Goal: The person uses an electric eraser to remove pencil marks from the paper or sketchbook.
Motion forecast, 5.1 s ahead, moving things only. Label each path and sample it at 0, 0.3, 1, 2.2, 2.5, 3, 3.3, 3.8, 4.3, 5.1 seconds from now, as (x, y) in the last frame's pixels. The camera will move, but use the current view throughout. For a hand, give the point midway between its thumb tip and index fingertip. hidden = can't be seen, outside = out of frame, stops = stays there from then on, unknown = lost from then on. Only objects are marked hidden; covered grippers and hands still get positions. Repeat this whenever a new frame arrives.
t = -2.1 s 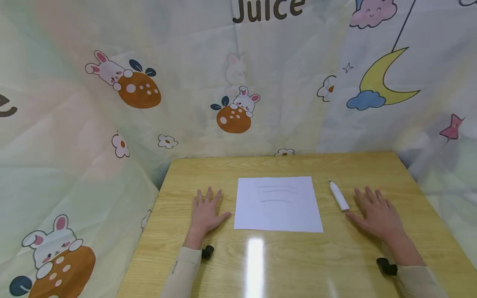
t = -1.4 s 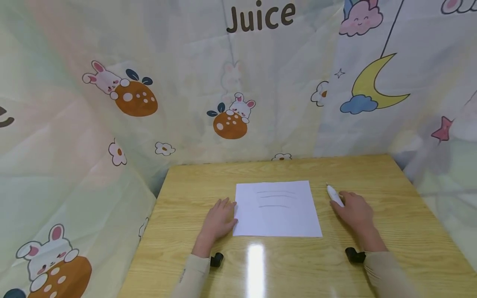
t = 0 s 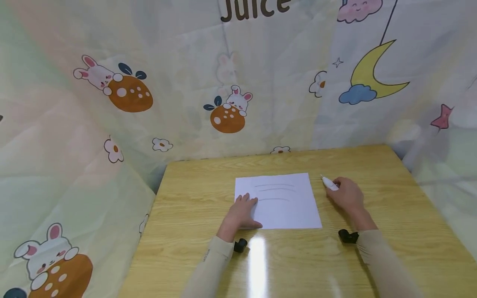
white electric eraser: (330, 184) (327, 186) (321, 190) (314, 187) (312, 187) (309, 188) stops
right hand: (333, 188) (331, 188) (323, 192) (315, 187) (313, 188) (310, 189) stops

